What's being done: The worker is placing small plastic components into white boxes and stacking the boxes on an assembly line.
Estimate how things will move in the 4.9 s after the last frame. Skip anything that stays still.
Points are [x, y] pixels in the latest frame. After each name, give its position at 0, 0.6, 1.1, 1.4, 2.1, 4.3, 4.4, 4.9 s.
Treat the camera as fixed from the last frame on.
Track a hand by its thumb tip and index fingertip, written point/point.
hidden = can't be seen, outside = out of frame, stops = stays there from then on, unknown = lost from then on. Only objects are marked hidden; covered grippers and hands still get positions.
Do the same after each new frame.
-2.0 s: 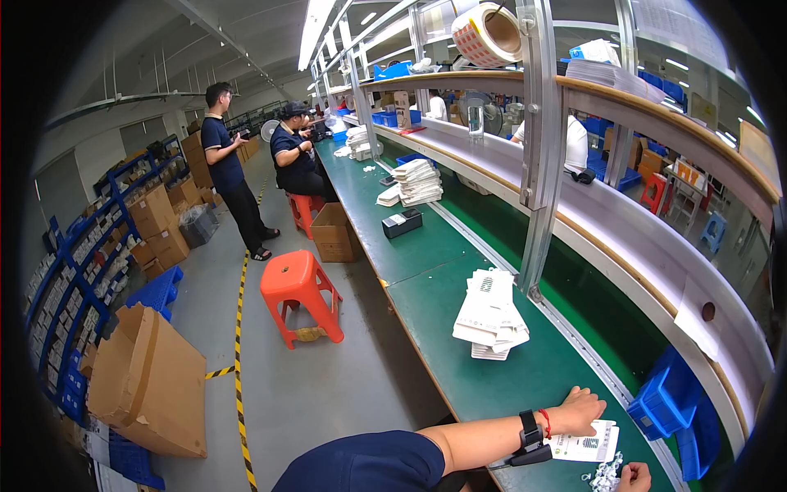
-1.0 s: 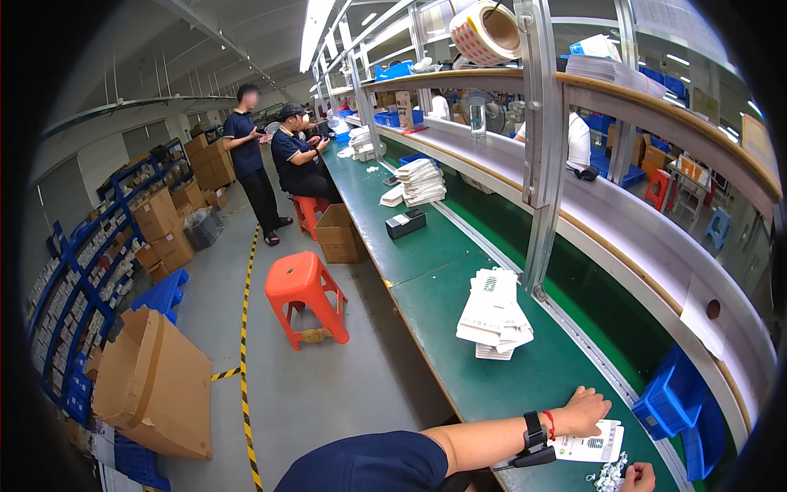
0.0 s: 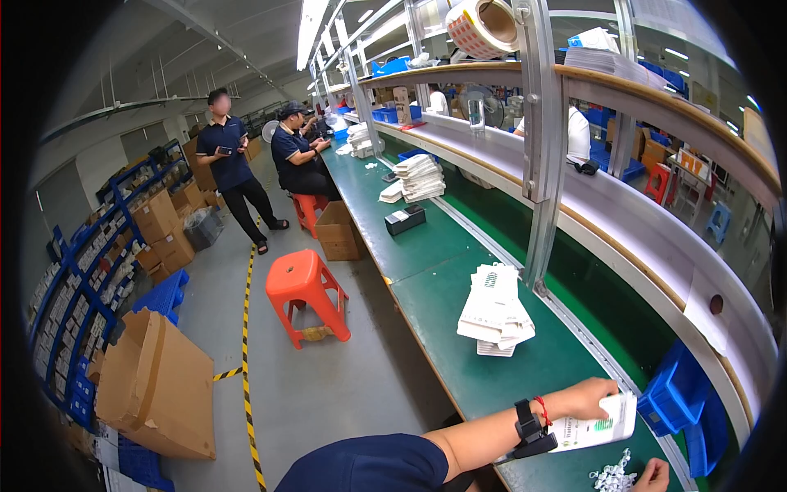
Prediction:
flat white battery box with green print: [593, 423] [628, 430] [617, 443] [610, 449] [608, 454] [615, 426] [619, 425] [632, 419]
left hand: [604, 416]/[613, 399] [629, 415]/[639, 397] [620, 408]/[652, 402] [601, 432]/[652, 424] [601, 441]/[645, 436] [618, 417]/[623, 407] [620, 417]/[624, 409] [620, 422]/[626, 419]
right hand: [654, 461]/[655, 463] [639, 467]/[631, 458] [616, 478]/[616, 466] [593, 489]/[598, 471] outside/[595, 472] [612, 457]/[609, 455] [623, 455]/[620, 455] [626, 456]/[629, 446]

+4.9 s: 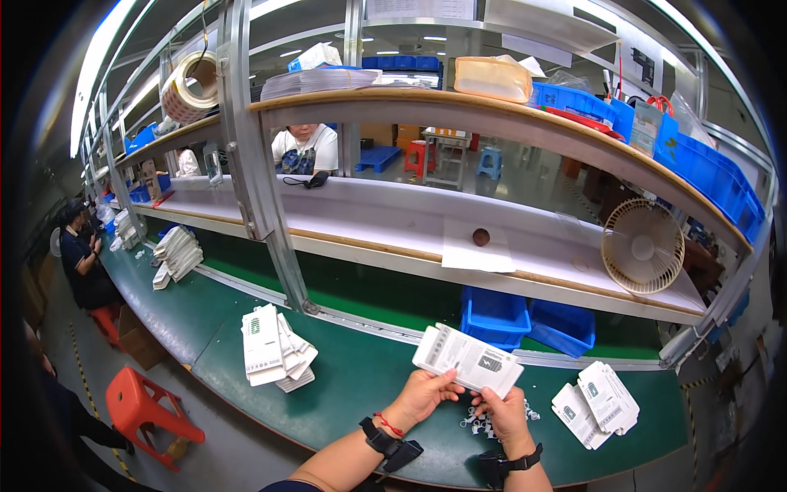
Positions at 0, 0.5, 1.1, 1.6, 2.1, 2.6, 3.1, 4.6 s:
flat white battery box with green print: [467, 362] [476, 372] [419, 395] stops
left hand: [452, 373]/[457, 367] [411, 400]/[415, 398] outside outside outside outside outside [386, 483]/[383, 479]
right hand: [484, 391]/[481, 383] [506, 380]/[504, 380] unknown

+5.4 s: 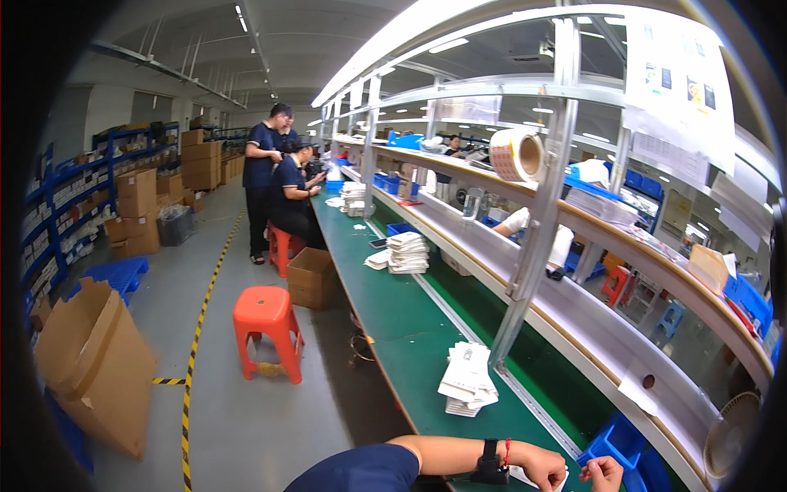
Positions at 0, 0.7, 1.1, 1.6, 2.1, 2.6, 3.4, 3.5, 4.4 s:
flat white battery box with green print: [536, 477] [536, 477] [535, 477] [558, 450] [557, 447] [560, 439] [549, 470] [546, 465] [558, 433]
left hand: outside outside/[557, 479] [545, 479]/[571, 455] [565, 430]/[566, 417] [563, 413]/[585, 433] [549, 403]/[571, 434] [562, 427]/[563, 454] [557, 423]/[560, 450] [543, 399]/[579, 429]
right hand: [591, 468]/[589, 467] [572, 478]/[571, 478] [574, 474]/[573, 474] [553, 472]/[553, 465] [552, 474]/[551, 463] [549, 474]/[547, 469] unknown

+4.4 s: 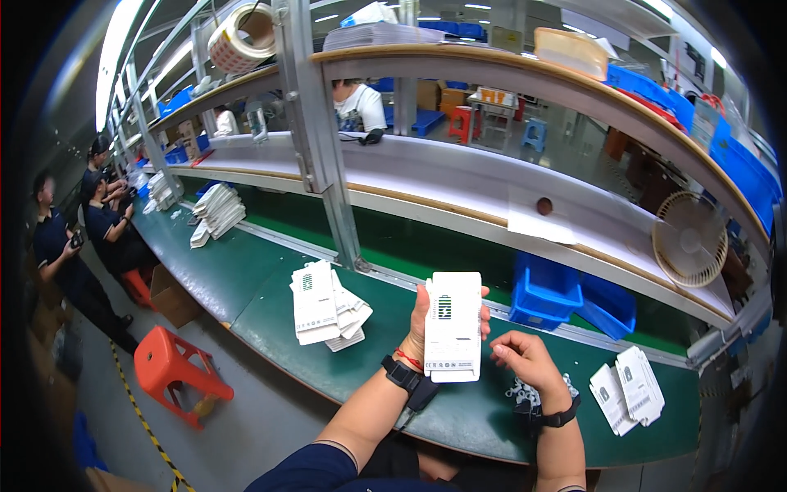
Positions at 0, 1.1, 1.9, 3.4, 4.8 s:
flat white battery box with green print: [453, 326] [501, 337] [525, 327] [514, 331] outside
left hand: [415, 286]/[484, 294] [498, 329]/[502, 339] [498, 342]/[491, 353] [487, 333]/[491, 338] [471, 314]/[478, 331]
right hand: [497, 350]/[494, 350] [527, 332]/[516, 334] [517, 337]/[517, 324] [496, 341]/[494, 336] unknown

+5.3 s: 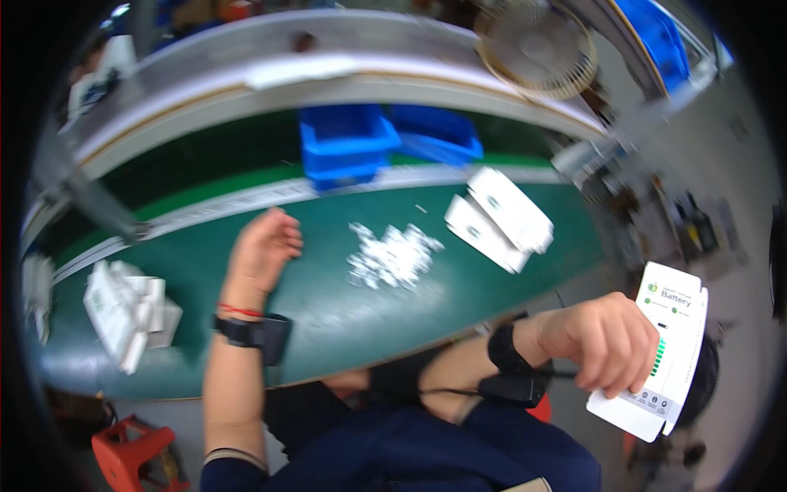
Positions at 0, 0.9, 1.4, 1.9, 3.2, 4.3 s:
flat white battery box with green print: [654, 352] [295, 244] [305, 252] [305, 244] [311, 231] [312, 232]
left hand: [277, 212]/[287, 222] [213, 193]/[222, 206] [206, 208]/[216, 217] [214, 210]/[221, 210] [297, 212]/[297, 207] [302, 215]/[303, 208]
right hand: [639, 378]/[636, 384] [303, 262]/[290, 244] [311, 268]/[297, 253] [311, 264]/[299, 241] [317, 227]/[309, 224] unknown

